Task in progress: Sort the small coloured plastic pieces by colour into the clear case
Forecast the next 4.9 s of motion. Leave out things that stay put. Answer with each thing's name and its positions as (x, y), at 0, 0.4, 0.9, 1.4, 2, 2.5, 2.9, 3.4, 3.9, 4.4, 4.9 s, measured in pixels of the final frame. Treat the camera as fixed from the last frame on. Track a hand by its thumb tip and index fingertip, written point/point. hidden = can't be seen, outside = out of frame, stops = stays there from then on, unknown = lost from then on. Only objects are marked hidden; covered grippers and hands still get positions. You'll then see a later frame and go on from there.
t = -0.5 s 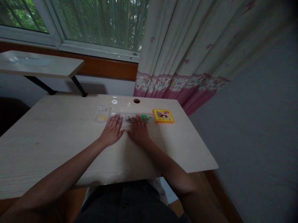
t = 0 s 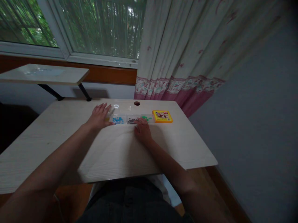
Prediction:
clear case with white label, for yellow pieces: (107, 116) (106, 117) (106, 119) (106, 118) (111, 114) (118, 116) (120, 115) (134, 115) (134, 115) (133, 114) (141, 112)
clear case of blue pieces: (118, 120) (118, 120) (118, 120) (118, 120) (118, 120) (118, 120) (120, 120) (134, 119) (134, 119) (133, 119) (140, 117)
clear case of dark pieces: (133, 120) (133, 120) (133, 120) (133, 120) (133, 120) (133, 120) (133, 120) (133, 120) (133, 120) (133, 122) (140, 120)
clear case of green pieces: (147, 118) (147, 118) (147, 118) (147, 118) (147, 118) (147, 118) (147, 118) (147, 118) (147, 118) (145, 119) (142, 122)
left hand: (114, 123)/(110, 106) (109, 122)/(107, 109) (107, 123)/(109, 119) (106, 121)/(109, 116) (110, 119)/(112, 110) (119, 124)/(121, 111) (121, 122)/(123, 110) (133, 122)/(137, 109) (132, 125)/(133, 105) (130, 124)/(130, 105) (138, 121)/(137, 102)
right hand: (136, 128)/(134, 122) (136, 128)/(134, 122) (136, 128)/(134, 122) (136, 128)/(134, 122) (137, 128)/(134, 122) (136, 127)/(134, 121) (139, 127)/(137, 119) (142, 126)/(143, 115) (150, 122)/(150, 113) (149, 124)/(148, 113) (150, 124)/(151, 111)

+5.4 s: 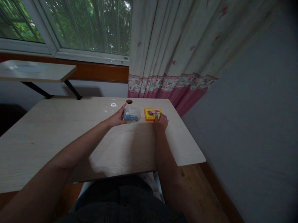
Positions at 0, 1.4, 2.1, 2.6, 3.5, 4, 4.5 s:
clear case with white label, for yellow pieces: (132, 111) (138, 108) (139, 107) (138, 108) (158, 104) stops
clear case of blue pieces: (132, 116) (138, 112) (139, 112) (138, 112) (157, 108) stops
clear case of dark pieces: (132, 118) (138, 115) (138, 115) (138, 116) (157, 111) stops
clear case of green pieces: (132, 121) (138, 118) (138, 117) (138, 118) (156, 113) stops
yellow-orange box with picture: (153, 115) (138, 120) (138, 120) (138, 120) (156, 114) stops
left hand: (129, 123)/(126, 103) (136, 119)/(131, 101) (139, 110)/(137, 97) (133, 124)/(127, 112) (147, 117)/(145, 108) (106, 133)/(104, 122) (108, 134)/(106, 124)

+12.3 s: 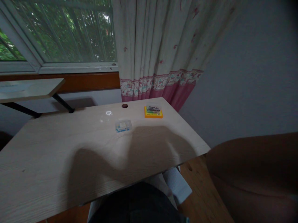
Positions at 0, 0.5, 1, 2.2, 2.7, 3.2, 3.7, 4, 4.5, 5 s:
clear case with white label, for yellow pieces: (123, 125) (123, 125) (123, 125) (118, 126) (118, 126) (119, 126) (123, 127) (125, 127) (117, 124) (63, 120)
small yellow plastic pieces: hidden hidden hidden hidden hidden (116, 127) (119, 130) (121, 130) (111, 127) (60, 124)

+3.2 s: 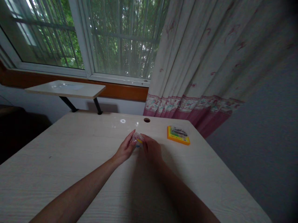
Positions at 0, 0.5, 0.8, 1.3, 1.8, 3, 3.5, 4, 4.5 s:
clear case with white label, for yellow pieces: (138, 139) (141, 142) (144, 143) (137, 137) (92, 119) (102, 128) (103, 128) (98, 123) hidden
small yellow plastic pieces: (139, 141) (142, 145) (144, 146) (136, 140) (92, 123) (100, 132) (101, 133) stops
left hand: (136, 141)/(135, 130) (133, 137)/(137, 132) (137, 141)/(141, 135) (131, 138)/(133, 131) (89, 126)/(87, 116) (99, 134)/(101, 122) (98, 135)/(106, 122) (98, 130)/(96, 116) unknown
right hand: (143, 140)/(140, 135) (152, 135)/(149, 130) (155, 135)/(150, 130) (153, 137)/(150, 130) (152, 137)/(149, 131) (153, 137)/(149, 132) (153, 136)/(150, 131) stops

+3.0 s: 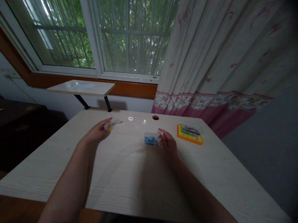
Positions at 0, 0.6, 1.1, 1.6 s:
left hand: (109, 130)/(112, 119) (108, 131)/(116, 119) (109, 126)/(107, 113) unknown

